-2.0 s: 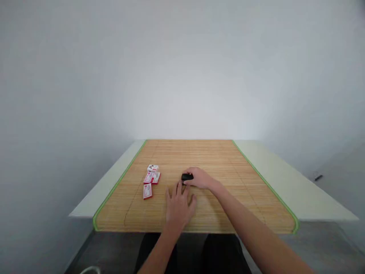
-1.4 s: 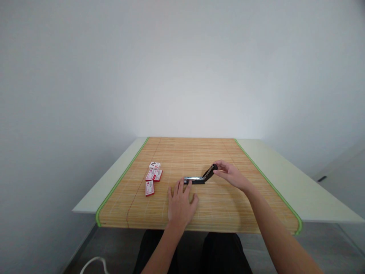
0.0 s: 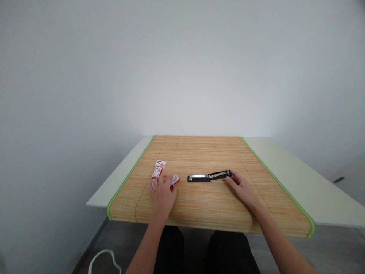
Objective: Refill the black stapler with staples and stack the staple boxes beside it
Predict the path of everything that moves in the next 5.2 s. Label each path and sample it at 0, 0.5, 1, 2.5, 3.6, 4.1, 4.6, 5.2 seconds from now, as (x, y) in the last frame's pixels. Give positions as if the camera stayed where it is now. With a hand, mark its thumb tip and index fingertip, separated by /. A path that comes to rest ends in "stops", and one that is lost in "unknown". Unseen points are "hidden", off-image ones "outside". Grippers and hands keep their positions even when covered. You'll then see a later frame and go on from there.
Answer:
red and white staple box: (174, 180) (201, 192) (204, 193) (206, 194) (198, 194) stops
silver strip of staples: hidden hidden hidden hidden (197, 192) (202, 190) (210, 190) (203, 192)
left hand: (173, 185)/(173, 178) (195, 199)/(202, 188) (198, 198)/(198, 190) (193, 199)/(192, 190) (194, 199)/(193, 190) (195, 199)/(193, 190) (196, 198)/(194, 190) (198, 199)/(198, 189)
right hand: (228, 178)/(227, 171) (227, 181)/(228, 170) (222, 197)/(222, 189) (216, 200)/(213, 191) (198, 195)/(197, 193) (203, 190)/(201, 189) (211, 190)/(212, 189) (205, 193)/(205, 192)

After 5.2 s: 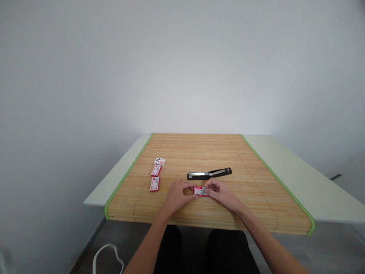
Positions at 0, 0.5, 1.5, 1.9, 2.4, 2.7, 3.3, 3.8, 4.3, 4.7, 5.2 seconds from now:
black stapler: (209, 174) (209, 174) (206, 174) (203, 174) (203, 174) (206, 174) (205, 174) (196, 173) (209, 175) (211, 177) (211, 182)
red and white staple box: (201, 191) (201, 193) (202, 195) (202, 195) (202, 195) (202, 195) (202, 195) (202, 195) (201, 194) (195, 186) (199, 187)
silver strip of staples: (204, 190) (204, 191) (194, 172) (194, 174) (195, 174) (195, 174) (195, 174) hidden hidden hidden hidden
left hand: (198, 197)/(198, 187) (199, 199)/(198, 187) (191, 180)/(190, 173) (191, 180)/(190, 173) (191, 180)/(190, 174) (192, 180)/(190, 174) (192, 180)/(191, 174) (191, 180)/(190, 174) (201, 201)/(204, 184) (201, 194)/(195, 177) (202, 197)/(197, 181)
right hand: (205, 191)/(206, 190) (206, 191)/(207, 191) (196, 174)/(195, 171) (198, 175)/(196, 173) (199, 177)/(197, 176) (218, 173)/(215, 162) (218, 168)/(216, 162) (199, 177)/(195, 171) (215, 180)/(214, 170) (217, 187)/(216, 174) (215, 194)/(215, 181)

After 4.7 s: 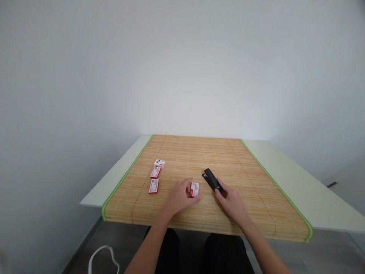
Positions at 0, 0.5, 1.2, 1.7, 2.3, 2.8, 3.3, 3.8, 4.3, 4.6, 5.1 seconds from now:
red and white staple box: (194, 190) (199, 190) (202, 191) (205, 195) stops
red and white staple box: (154, 186) (154, 186) (154, 186) (156, 185) (194, 187) (200, 190) (204, 190) (204, 189) (206, 193) stops
red and white staple box: (156, 172) (156, 172) (156, 172) (156, 172) (156, 172) (156, 172) (156, 172) (156, 172) (156, 173) (168, 175) (201, 187)
left hand: (200, 198)/(195, 180) (202, 200)/(197, 184) (205, 202)/(201, 186) (166, 184)/(158, 179) (197, 194)/(194, 180) (200, 201)/(198, 184) (204, 201)/(202, 186) (205, 202)/(202, 186) (159, 176)/(151, 171) (170, 178)/(166, 172) (207, 194)/(198, 180)
right hand: (217, 190)/(216, 178) (214, 198)/(215, 185) (211, 200)/(212, 182) (210, 200)/(214, 181) (210, 200)/(213, 181) (210, 200)/(211, 182) stops

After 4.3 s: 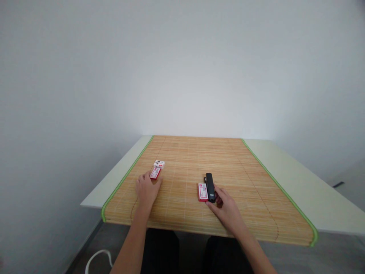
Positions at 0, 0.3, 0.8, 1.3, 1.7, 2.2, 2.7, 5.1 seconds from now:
black stapler: (210, 187) (210, 187) (210, 187) (210, 187) (210, 187) (210, 187) (210, 187) (256, 184)
red and white staple box: (203, 196) (203, 196) (203, 196) (203, 196) (203, 196) (203, 196) (203, 196) (251, 195)
red and white staple box: (203, 191) (203, 191) (203, 191) (203, 191) (203, 191) (203, 191) (203, 191) (252, 192)
red and white staple box: (155, 174) (168, 176) (201, 188) (202, 190) (204, 189) (203, 189) (203, 189) (251, 189)
small white printed packaging card: (159, 164) (159, 164) (159, 164) (159, 164) (159, 164) (159, 164) (167, 166) (243, 176)
left hand: (158, 177)/(150, 172) (170, 179)/(166, 173) (206, 195)/(197, 180) (202, 194)/(203, 188) (204, 195)/(205, 193) (181, 180)/(180, 177) (166, 166)/(165, 160) unknown
right hand: (211, 202)/(211, 184) (210, 201)/(211, 184) (210, 201)/(210, 184) (209, 201)/(209, 186) (209, 201)/(208, 186) (209, 201)/(211, 184) (208, 201)/(212, 182) (257, 200)/(255, 195)

